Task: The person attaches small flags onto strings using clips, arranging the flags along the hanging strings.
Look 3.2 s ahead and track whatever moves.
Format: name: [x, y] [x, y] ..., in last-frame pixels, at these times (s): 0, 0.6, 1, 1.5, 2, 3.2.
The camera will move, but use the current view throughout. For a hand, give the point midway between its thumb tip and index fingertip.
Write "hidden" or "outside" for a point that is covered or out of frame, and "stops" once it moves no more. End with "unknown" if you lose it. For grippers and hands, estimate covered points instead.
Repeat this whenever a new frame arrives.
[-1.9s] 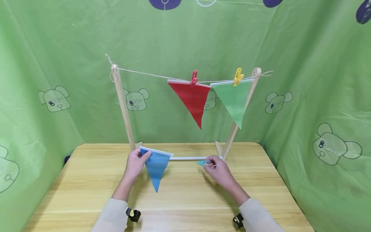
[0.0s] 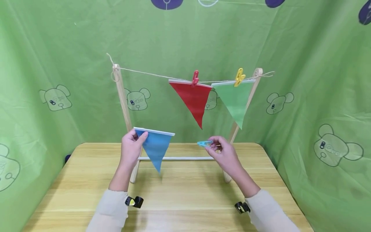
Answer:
blue triangular flag: [155, 146] [154, 141] [154, 138] [155, 134] [156, 130] [152, 117]
turquoise clothespin: [205, 144] [202, 135] [201, 132] [199, 123] [199, 112] [190, 85]
left hand: [157, 132] [156, 127] [155, 125] [155, 119] [155, 113] [151, 99]
right hand: [215, 144] [214, 136] [212, 133] [211, 123] [211, 113] [203, 85]

